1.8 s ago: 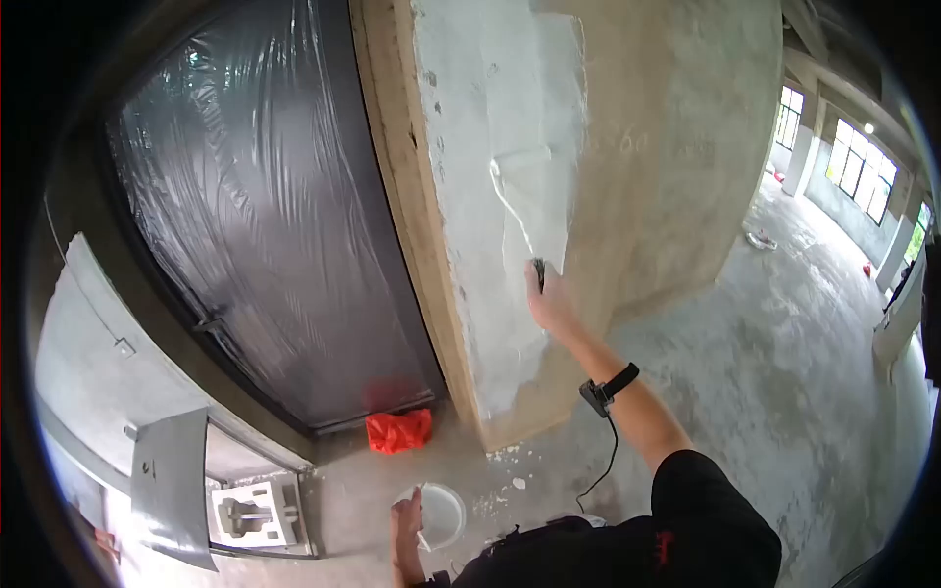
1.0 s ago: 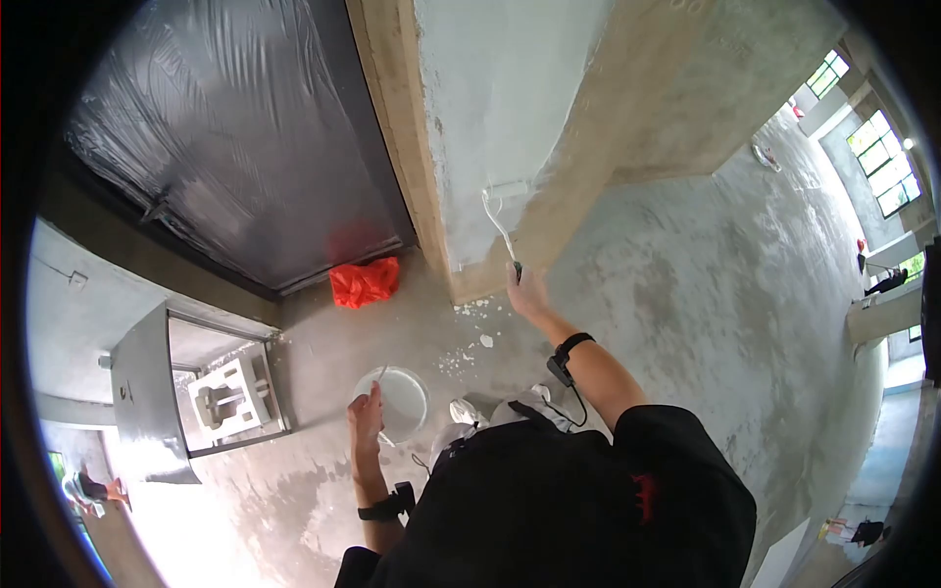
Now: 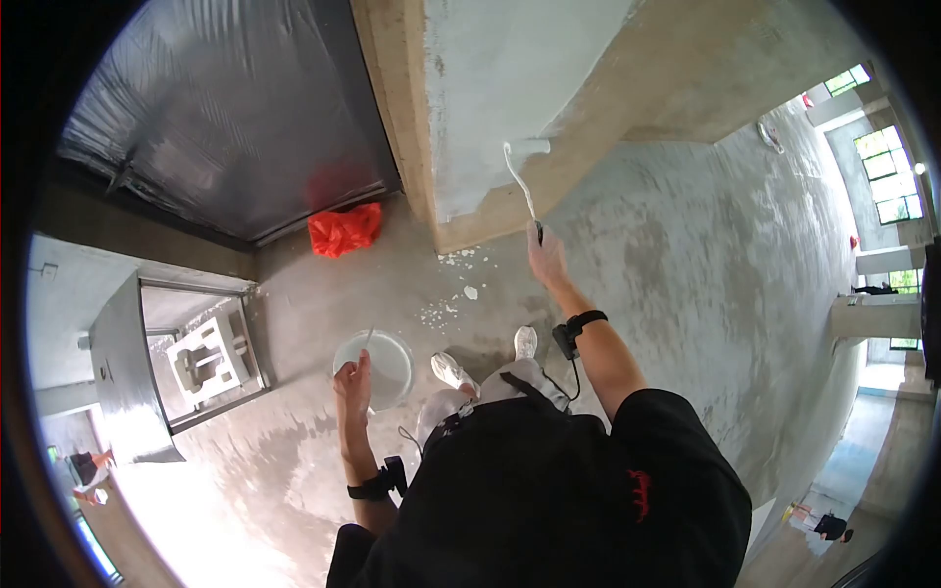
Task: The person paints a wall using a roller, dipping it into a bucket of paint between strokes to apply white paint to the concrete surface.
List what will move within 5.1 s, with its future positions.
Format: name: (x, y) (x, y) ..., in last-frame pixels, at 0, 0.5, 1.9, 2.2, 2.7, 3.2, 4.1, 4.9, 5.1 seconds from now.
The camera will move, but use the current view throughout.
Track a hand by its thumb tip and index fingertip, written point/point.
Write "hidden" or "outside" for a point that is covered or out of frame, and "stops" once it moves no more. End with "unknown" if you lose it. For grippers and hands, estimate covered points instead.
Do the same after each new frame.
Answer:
small paint roller: (520, 182) (584, 96) hidden hidden (619, 31) (567, 145) outside hidden hidden
white paint bucket: (373, 369) (407, 360) (406, 361) (406, 356) (422, 363) (431, 363) (427, 349) (398, 320) (401, 325)
left hand: (363, 352)/(365, 382) (385, 341)/(390, 368) (381, 331)/(386, 359) (380, 327)/(384, 357) (395, 333)/(400, 361) (404, 335)/(407, 360) (398, 327)/(404, 352) (388, 329)/(374, 309) (387, 324)/(378, 326)
right hand: (533, 225)/(537, 240) (594, 157)/(597, 177) unknown

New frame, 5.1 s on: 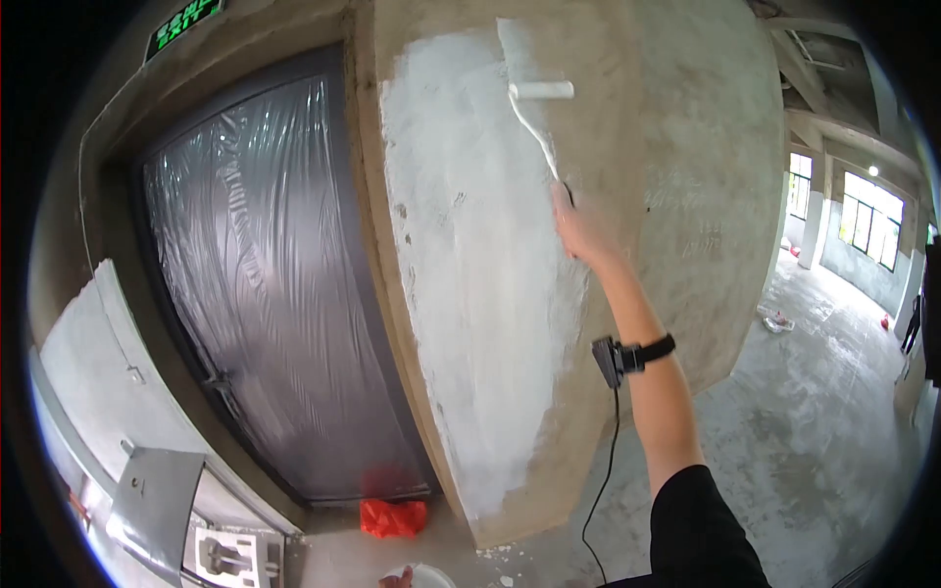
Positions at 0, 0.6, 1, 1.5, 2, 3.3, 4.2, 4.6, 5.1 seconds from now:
small paint roller: (537, 135) (551, 379) (545, 449) (559, 349) (551, 205) (553, 458) (550, 256) (542, 210) (516, 333)
white paint bucket: (421, 578) outside (443, 587) (450, 584) (459, 577) (465, 577) (458, 587) (448, 586) (446, 586)
left hand: (409, 574)/(402, 575) (417, 570)/outside (421, 564)/(421, 583) (426, 556)/(425, 576) (438, 550)/(434, 569) (446, 551)/(440, 569) (433, 560)/(431, 579) stops
right hand: (559, 187)/(562, 226) (567, 423)/(566, 437) (560, 485)/(560, 495) (579, 398)/(574, 414) (564, 264)/(563, 291) (569, 491)/(565, 505) (565, 316)/(562, 329) (541, 224)/(536, 244) (532, 386)/(536, 396)

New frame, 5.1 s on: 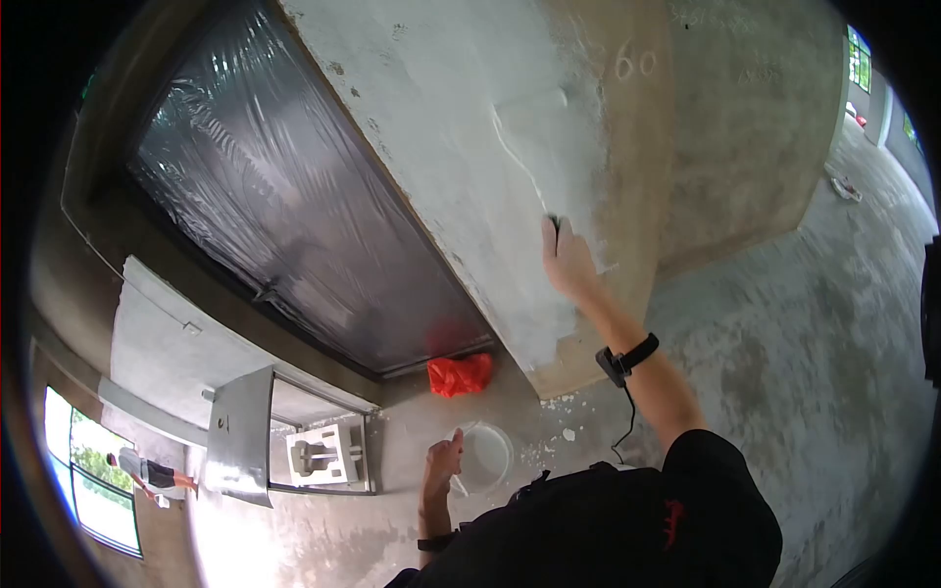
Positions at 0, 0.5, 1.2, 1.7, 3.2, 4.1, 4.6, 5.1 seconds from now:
small paint roller: (520, 163) (556, 296) (565, 330) (536, 227) (518, 292) (534, 332) (528, 249) (540, 278)
white paint bucket: (478, 457) (482, 460) (478, 475) (468, 467) (415, 461) (417, 475) (422, 462) (419, 467)
left hand: (460, 431)/(460, 452) (464, 440)/(465, 460) (458, 455)/(460, 476) (452, 446)/(452, 466) (407, 444)/(404, 468) (401, 454)/(405, 473) (409, 444)/(411, 464) unknown
right hand: (546, 223)/(557, 235) (571, 335)/(577, 340) (577, 366)/(582, 377) (553, 278)/(556, 288) (524, 336)/(530, 343) (547, 367)/(552, 381) (519, 256)/(525, 271) unknown

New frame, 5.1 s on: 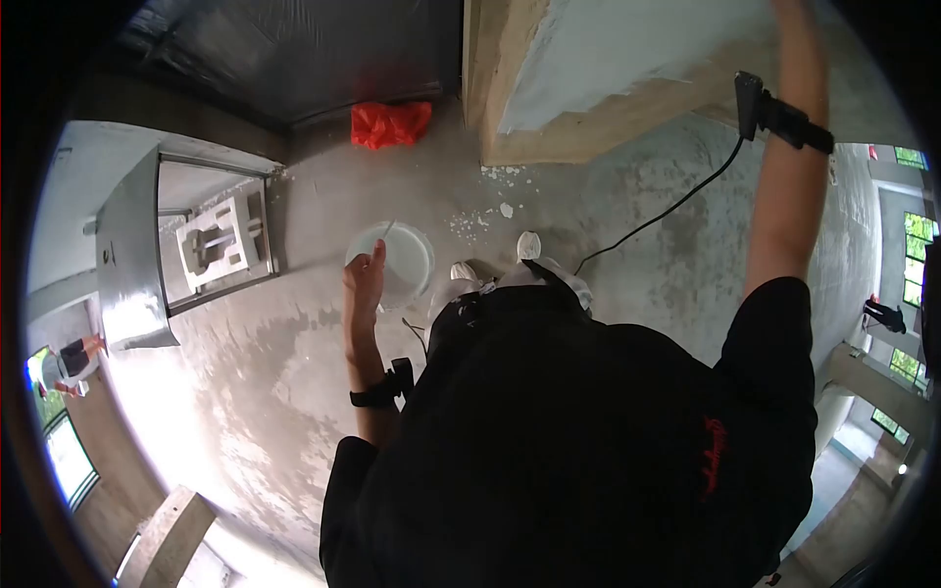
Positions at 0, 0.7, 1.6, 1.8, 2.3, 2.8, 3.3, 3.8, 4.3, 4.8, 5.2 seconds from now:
small paint roller: (643, 60) (605, 88) (618, 123) (648, 106) (675, 74) (622, 125) (648, 115) outside (661, 72) (638, 135) (643, 96)
white paint bucket: (391, 263) (383, 272) (401, 264) (421, 250) (445, 242) (453, 261) (473, 248) (502, 229) (518, 227) (521, 224) (531, 222)

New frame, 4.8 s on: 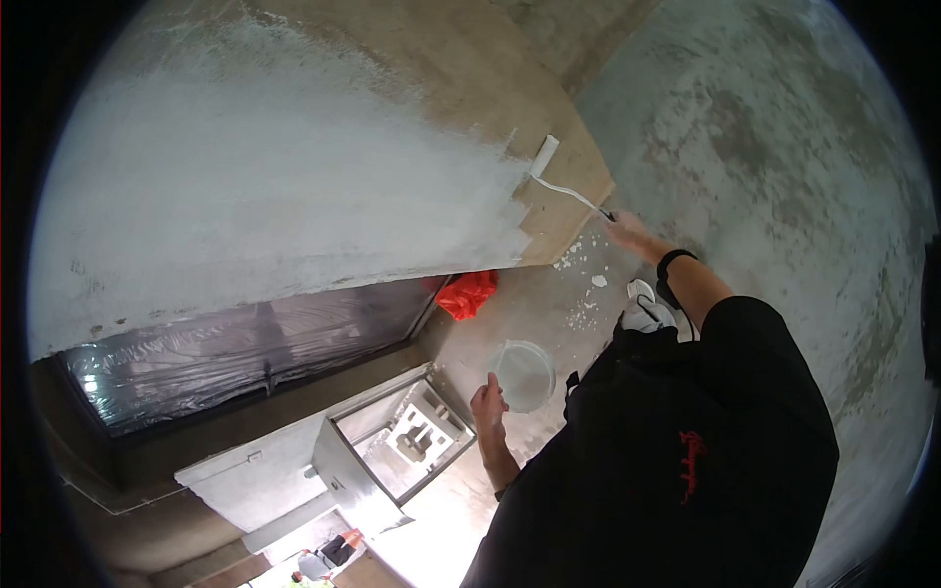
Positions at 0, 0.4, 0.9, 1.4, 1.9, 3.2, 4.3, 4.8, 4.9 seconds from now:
small paint roller: (562, 190) (501, 192) (433, 207) (537, 217) (524, 211) (523, 202) (520, 214) (344, 141) (261, 119)
white paint bucket: (520, 376) (527, 369) (527, 366) (526, 376) (529, 380) (526, 360) (519, 383) (501, 396) (496, 397)
right hand: (594, 216)/(606, 231) (551, 214)/(560, 219) (492, 226)/(505, 237) (570, 243)/(583, 258) (559, 243)/(579, 262) (563, 228)/(570, 239) (560, 245)/(580, 265) (412, 178)/(454, 208) (337, 144)/(389, 174)

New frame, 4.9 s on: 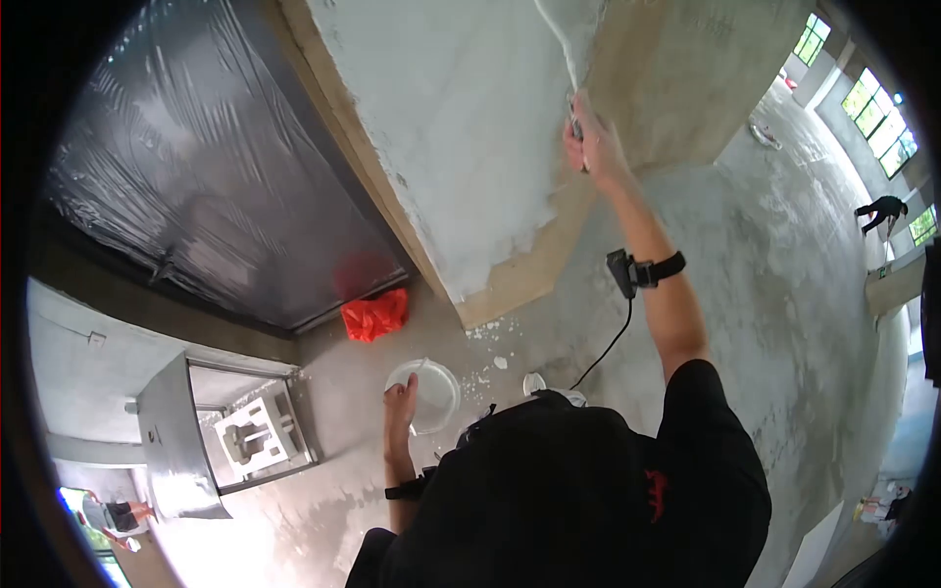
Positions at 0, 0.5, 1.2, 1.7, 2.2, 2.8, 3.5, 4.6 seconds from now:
small paint roller: (562, 41) hidden (487, 49) (492, 262) (487, 260) outside hidden (478, 8)
white paint bucket: (422, 397) (406, 402) (401, 406) (402, 410) (398, 404) (390, 422) (381, 431) (391, 405)
left hand: (412, 377)/(409, 398) (393, 377)/(391, 399) (390, 385)/(389, 405) (393, 389)/(392, 409) (391, 396)/(391, 411) (381, 408)/(382, 423) (367, 418)/(366, 427) (379, 408)/(376, 411)
right hand: (580, 96)/(574, 136) outside (515, 115)/(514, 163) (509, 293)/(510, 319) (504, 297)/(507, 319) (467, 36)/(477, 95) unknown

